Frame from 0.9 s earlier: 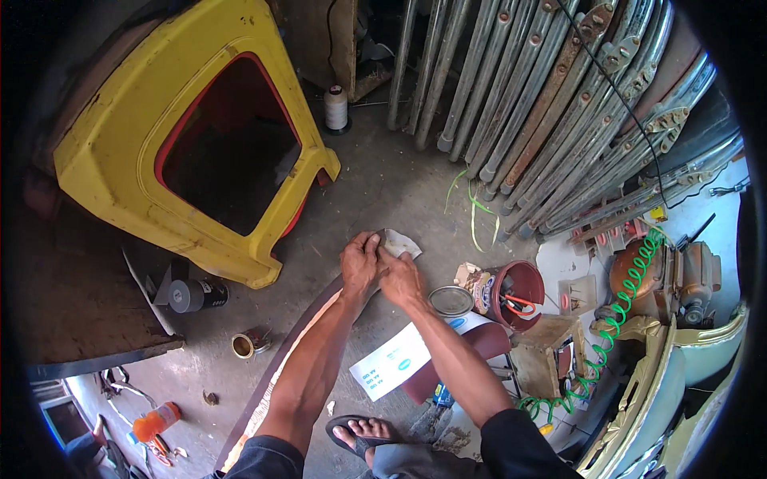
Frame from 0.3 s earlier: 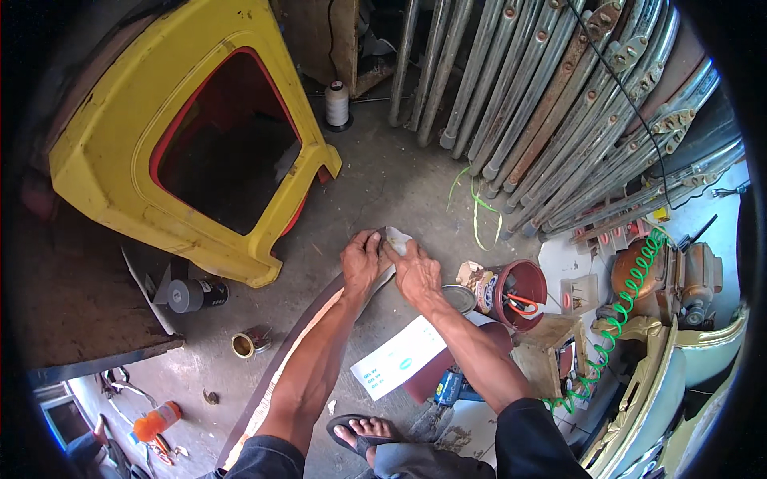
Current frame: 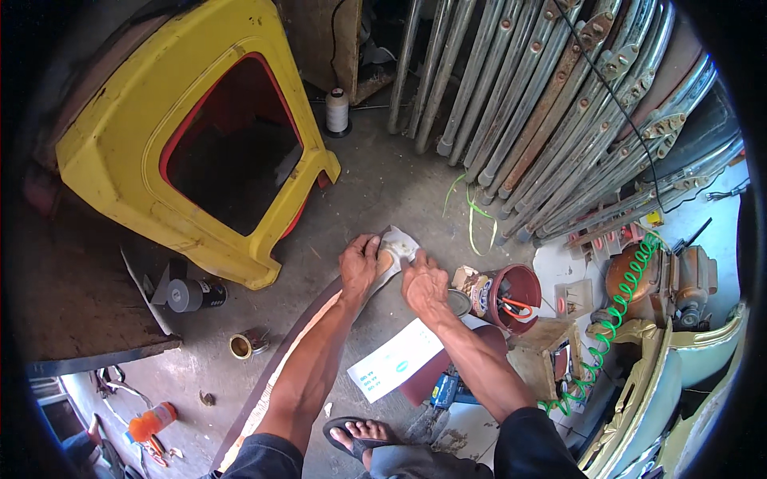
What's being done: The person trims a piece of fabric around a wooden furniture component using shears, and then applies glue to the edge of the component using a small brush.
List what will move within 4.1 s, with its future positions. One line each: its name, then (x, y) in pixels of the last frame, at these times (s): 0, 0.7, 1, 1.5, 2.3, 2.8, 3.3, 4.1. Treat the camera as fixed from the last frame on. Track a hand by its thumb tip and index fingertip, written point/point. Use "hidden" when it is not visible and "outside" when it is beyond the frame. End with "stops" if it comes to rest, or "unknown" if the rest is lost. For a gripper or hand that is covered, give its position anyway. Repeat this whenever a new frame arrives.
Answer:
small open glue can: (248, 345) (248, 345) (248, 345) (248, 345) (203, 383) outside outside outside
left hand: (375, 238)/(373, 237) (375, 236)/(374, 237) (383, 244)/(380, 240) (321, 351)/(312, 339) (222, 383)/(194, 368) outside outside outside
right hand: (410, 273)/(403, 256) (422, 266)/(419, 258) (425, 276)/(420, 267) (311, 334)/(287, 312) (237, 372)/(218, 372) outside (235, 469)/(206, 468) outside

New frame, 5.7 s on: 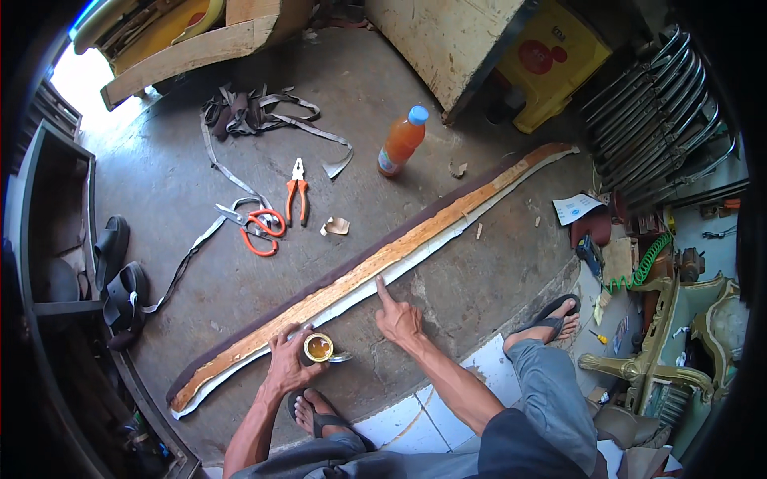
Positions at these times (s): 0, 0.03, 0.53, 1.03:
left hand: (325, 371)/(314, 333) (325, 371)/(314, 332) (325, 357)/(308, 325) (313, 353)/(295, 326)
right hand: (389, 301)/(391, 268) (387, 304)/(388, 270) (353, 350)/(330, 319) (341, 373)/(322, 359)

